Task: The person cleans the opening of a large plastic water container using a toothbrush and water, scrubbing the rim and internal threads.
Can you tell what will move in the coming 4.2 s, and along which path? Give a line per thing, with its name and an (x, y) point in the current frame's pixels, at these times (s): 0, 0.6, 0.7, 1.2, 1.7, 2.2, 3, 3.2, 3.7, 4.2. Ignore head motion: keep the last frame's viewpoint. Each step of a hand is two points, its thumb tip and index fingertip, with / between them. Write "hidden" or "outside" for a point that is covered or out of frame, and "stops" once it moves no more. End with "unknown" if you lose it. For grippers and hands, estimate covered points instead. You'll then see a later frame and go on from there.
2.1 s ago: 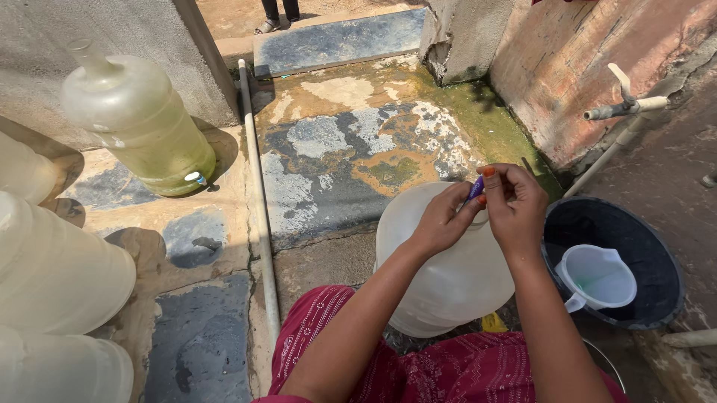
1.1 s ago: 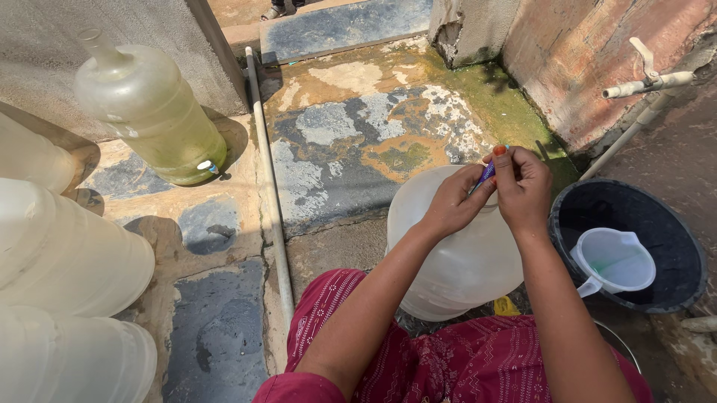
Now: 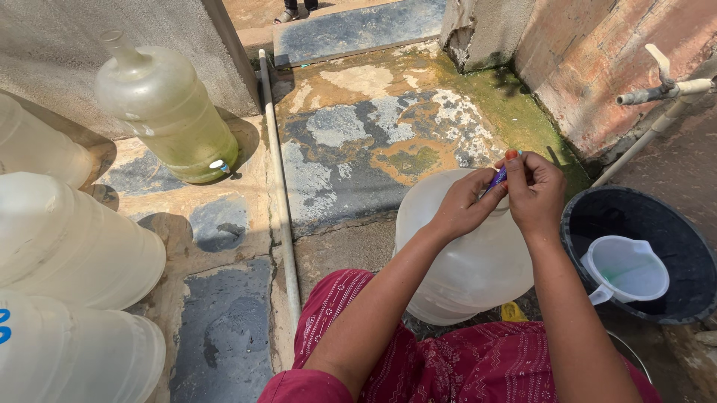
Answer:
left hand: (504, 188)/(497, 187) (504, 185)/(498, 187) (503, 185)/(497, 185) (511, 203)/(498, 174) (508, 212)/(500, 186) stops
right hand: (508, 153)/(501, 169) (508, 156)/(508, 167) (508, 154)/(510, 166) (517, 149)/(511, 158) (514, 149)/(504, 168) (519, 150)/(515, 162) (516, 152)/(526, 175) (514, 151)/(526, 176) (523, 153)/(521, 162) (521, 151)/(511, 165)

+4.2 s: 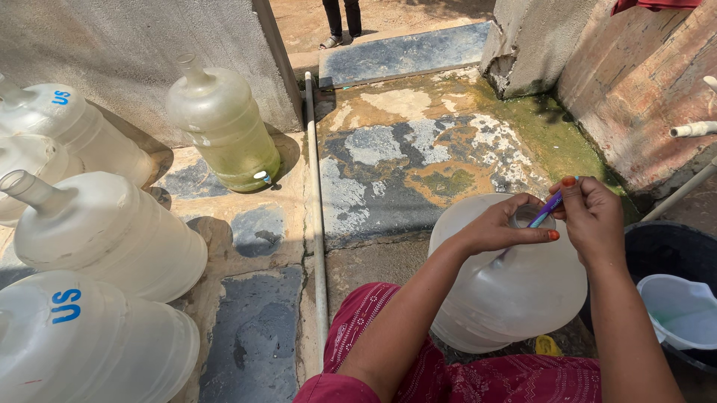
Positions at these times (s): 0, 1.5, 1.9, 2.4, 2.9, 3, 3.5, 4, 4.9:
purple and teal toothbrush: (544, 212) (543, 209) (538, 206) (551, 210) (530, 214) (513, 214) (532, 215) (529, 211) (517, 219)
left hand: (549, 239)/(544, 213) (549, 237)/(543, 212) (550, 239)/(542, 215) (551, 236)/(548, 205) (543, 239)/(541, 207) (522, 247)/(520, 206) (544, 249)/(537, 208) (523, 258)/(533, 215) (513, 254)/(529, 208)
right hand: (565, 179)/(553, 192) (559, 183)/(574, 202) (570, 183)/(565, 193) (569, 184)/(566, 187) (538, 185)/(538, 190) (524, 186)/(524, 192) (543, 193)/(539, 193) (549, 180)/(548, 188) (527, 187)/(534, 199)

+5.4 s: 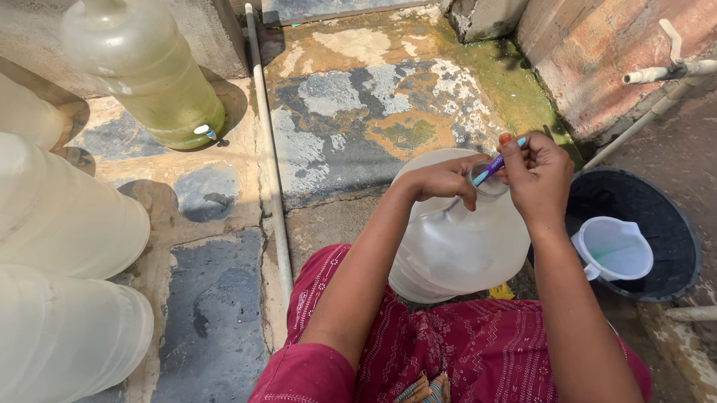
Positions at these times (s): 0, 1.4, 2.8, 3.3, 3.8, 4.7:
purple and teal toothbrush: (492, 168) (517, 162) (502, 167) stops
left hand: (470, 206)/(487, 159) (498, 163)/(492, 96) (478, 130)/(480, 126) (464, 123)/(460, 122) (455, 118)/(456, 119) (480, 149)/(454, 172)
right hand: (506, 139)/(508, 156) (535, 129)/(531, 139) (524, 134)/(513, 149) (522, 133)/(514, 149) (521, 133)/(514, 146) (516, 134)/(510, 147)

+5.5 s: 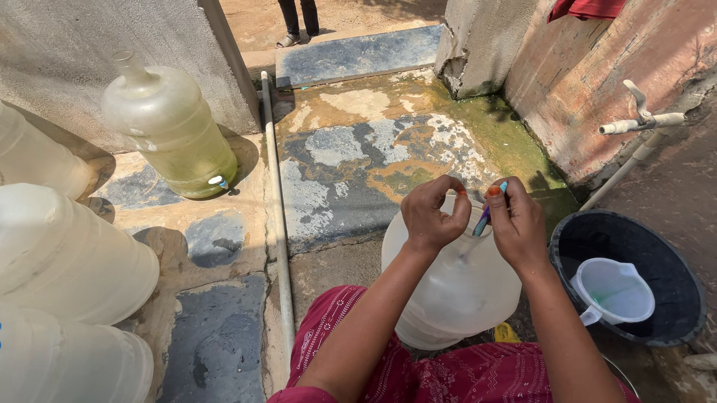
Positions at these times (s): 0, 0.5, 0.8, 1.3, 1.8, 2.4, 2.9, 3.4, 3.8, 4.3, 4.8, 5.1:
purple and teal toothbrush: (485, 217) (485, 218) (486, 221) (472, 208) (473, 214) (478, 211) (489, 200) (496, 209) (498, 206) (482, 194) (467, 192) (459, 191)
left hand: (459, 196)/(459, 194) (453, 183)/(452, 183) (454, 187)/(457, 171) (474, 195)/(479, 209) (468, 191)/(481, 211) (475, 196)/(487, 198) (486, 207)/(497, 205) (494, 221)/(493, 227) (494, 222)/(489, 229) (488, 222)/(492, 209) (474, 207)/(478, 203) (467, 200)/(471, 199)
right hand: (491, 187)/(490, 197) (492, 188)/(490, 196) (493, 193)/(493, 199) (486, 190)/(485, 192) (481, 190)/(482, 193) (486, 192)/(489, 192) (493, 185)/(493, 189) (524, 157)/(498, 159) (549, 136)/(478, 159) (481, 220)/(491, 218) (540, 235)/(551, 217) (560, 287)/(546, 259)

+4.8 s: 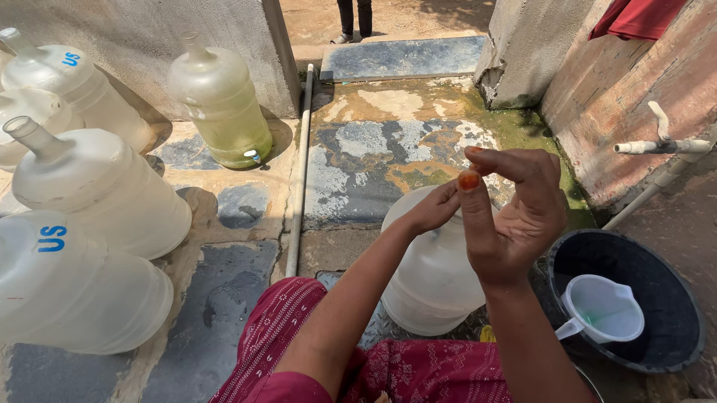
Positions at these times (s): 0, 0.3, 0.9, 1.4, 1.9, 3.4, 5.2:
purple and teal toothbrush: (464, 178) (458, 177) (468, 170) (471, 173) (478, 181) (476, 189) (461, 211)
left hand: (468, 191)/(475, 190) (463, 184)/(470, 186) (472, 178)/(472, 190) (475, 182)/(472, 195) (478, 192)/(478, 201) (465, 221)/(467, 200) (170, 38)/outside
right hand: (463, 175)/(475, 163) (464, 210)/(459, 189) (338, 268)/(339, 265) (340, 232)/(343, 232) (464, 256)/(449, 233) (516, 153)/(508, 164) (461, 183)/(463, 191)

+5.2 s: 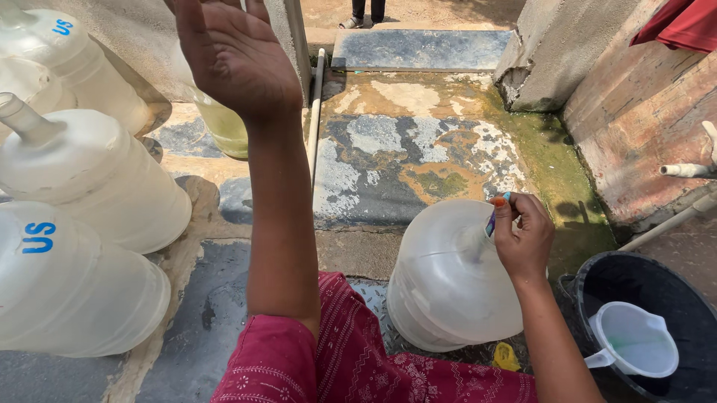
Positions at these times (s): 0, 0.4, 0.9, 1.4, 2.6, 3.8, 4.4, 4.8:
purple and teal toothbrush: (492, 223) (491, 203) (488, 205) (487, 212) (523, 202) (504, 201) (500, 203) (498, 205)
left hand: (171, 1)/outside (497, 208)/(487, 168) (498, 233)/(488, 178) (238, 84)/outside (498, 249)/(502, 208) (501, 237)/(503, 200) (500, 245)/(504, 206) (503, 246)/(503, 209)
right hand: (495, 193)/(494, 200) (501, 190)/(500, 192) (498, 186)/(494, 189) (499, 187)/(492, 187) (561, 173)/(547, 178) (526, 185)/(525, 188) (517, 184)/(519, 186) (513, 185)/(516, 193)

